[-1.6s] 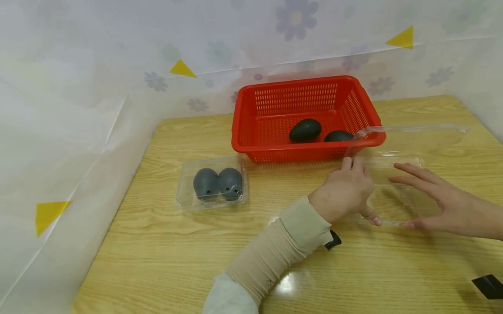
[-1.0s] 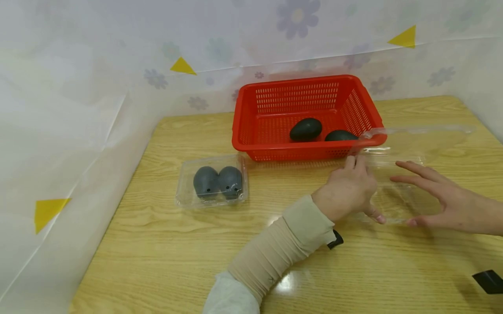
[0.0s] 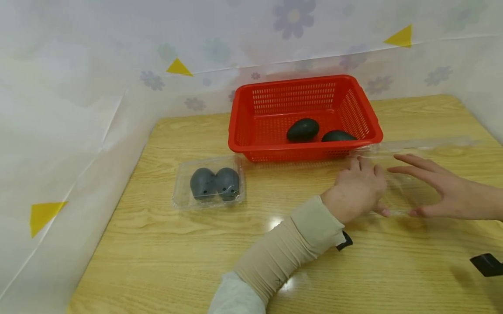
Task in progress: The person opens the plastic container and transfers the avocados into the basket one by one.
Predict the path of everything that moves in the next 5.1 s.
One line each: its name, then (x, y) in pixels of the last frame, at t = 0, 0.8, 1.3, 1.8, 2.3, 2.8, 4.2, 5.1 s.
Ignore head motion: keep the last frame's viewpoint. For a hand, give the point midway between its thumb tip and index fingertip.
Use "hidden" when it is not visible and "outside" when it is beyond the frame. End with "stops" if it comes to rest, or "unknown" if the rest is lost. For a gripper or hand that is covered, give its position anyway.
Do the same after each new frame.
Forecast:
clear plastic clamshell container: (408, 181) (418, 179) (440, 179) (439, 172) (428, 167) stops
left hand: (385, 194) (396, 193) (419, 201) (432, 186) (424, 176) (353, 166) (239, 181) (216, 200)
right hand: (398, 191) (412, 186) (433, 183) (437, 171) (456, 130) (398, 140) (284, 193) (245, 189)

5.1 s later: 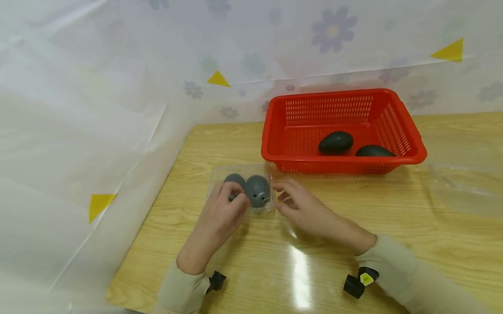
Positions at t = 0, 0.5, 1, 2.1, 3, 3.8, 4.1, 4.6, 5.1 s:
clear plastic clamshell container: (240, 187) (240, 187) (242, 188) (273, 194) (291, 201) (291, 199) (296, 203) stops
dark green avocado: (257, 191) (257, 191) (257, 191) (293, 197) (302, 208) (303, 209) (309, 216) (309, 217) (302, 214)
dark green avocado: (234, 185) (234, 185) (234, 185) (266, 194) (279, 215) (280, 207) (283, 214) stops
left hand: (247, 204) (254, 205) (264, 209) (306, 215) (308, 175) (289, 200) (286, 208) (286, 215) (284, 217)
right hand: (275, 196) (276, 198) (275, 212) (310, 223) (327, 231) (331, 236) (335, 245) (330, 228) (309, 218)

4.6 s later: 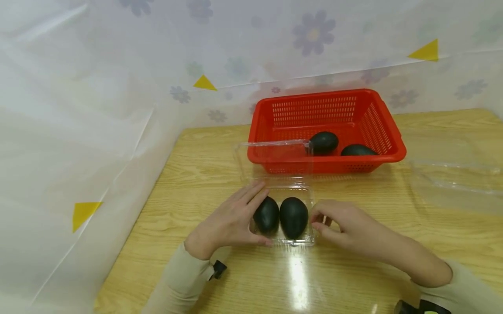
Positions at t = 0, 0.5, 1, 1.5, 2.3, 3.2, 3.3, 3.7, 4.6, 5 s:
dark green avocado: (293, 217) (287, 215) (289, 224) (289, 224) (294, 214) (297, 209) (297, 209) (297, 209) (297, 210) (300, 206)
right hand: (314, 227) (294, 219) (286, 225) (288, 227) (290, 215) (294, 209) (295, 209) (296, 210) (297, 210) (300, 205)

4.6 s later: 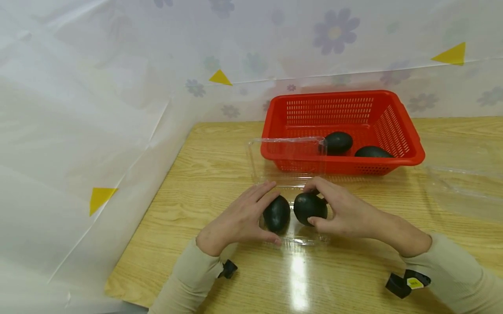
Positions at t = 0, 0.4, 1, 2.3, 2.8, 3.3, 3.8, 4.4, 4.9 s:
dark green avocado: (310, 208) (314, 204) (313, 202) (308, 207) (305, 208) (295, 209) (285, 213) (303, 186) (332, 149)
right hand: (310, 208) (313, 204) (310, 201) (305, 207) (302, 208) (293, 208) (283, 209) (301, 186) (332, 146)

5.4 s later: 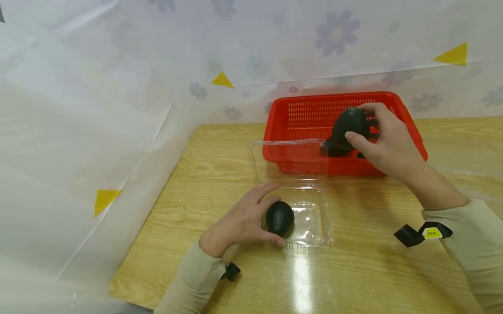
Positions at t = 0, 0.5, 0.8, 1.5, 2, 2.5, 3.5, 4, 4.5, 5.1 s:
dark green avocado: (351, 129) (346, 138) (345, 144) (342, 154) stops
dark green avocado: (280, 219) (280, 219) (280, 219) (280, 219) (280, 219) (280, 219) (279, 220) (287, 220) (299, 217) (301, 218)
right hand: (354, 123) (346, 135) (343, 142) (348, 148) (352, 146) (316, 182) (285, 225) (287, 225) (292, 218) (296, 217)

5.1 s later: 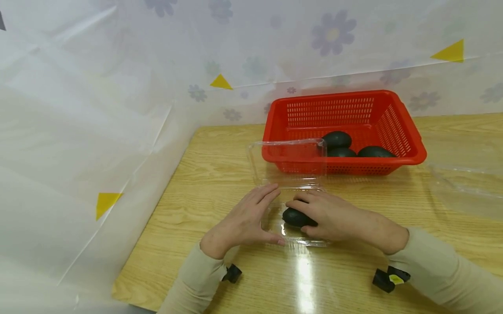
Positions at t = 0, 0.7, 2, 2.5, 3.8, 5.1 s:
dark green avocado: (300, 217) (301, 212) (318, 199) (328, 197) (345, 199) (380, 150)
right hand: (296, 217) (295, 212) (311, 199) (319, 197) (336, 197) (372, 151)

